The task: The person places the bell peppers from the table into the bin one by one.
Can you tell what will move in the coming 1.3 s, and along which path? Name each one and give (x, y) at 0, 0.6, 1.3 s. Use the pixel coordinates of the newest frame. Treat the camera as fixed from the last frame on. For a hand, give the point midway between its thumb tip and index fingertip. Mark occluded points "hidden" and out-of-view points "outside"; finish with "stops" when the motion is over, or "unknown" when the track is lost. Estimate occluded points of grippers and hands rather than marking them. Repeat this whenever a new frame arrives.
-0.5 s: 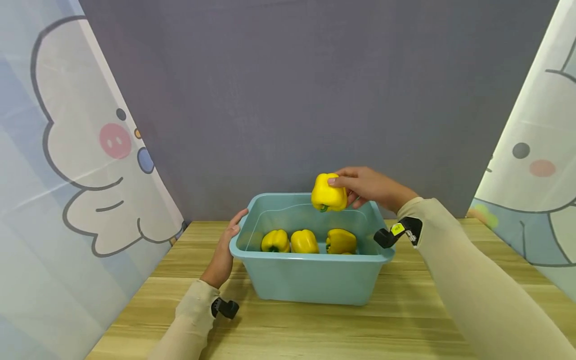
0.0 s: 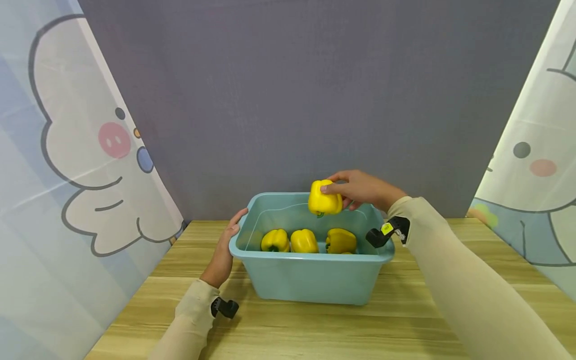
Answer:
yellow bell pepper: (325, 198) (322, 210) hidden
right hand: (324, 187) (320, 199) unknown

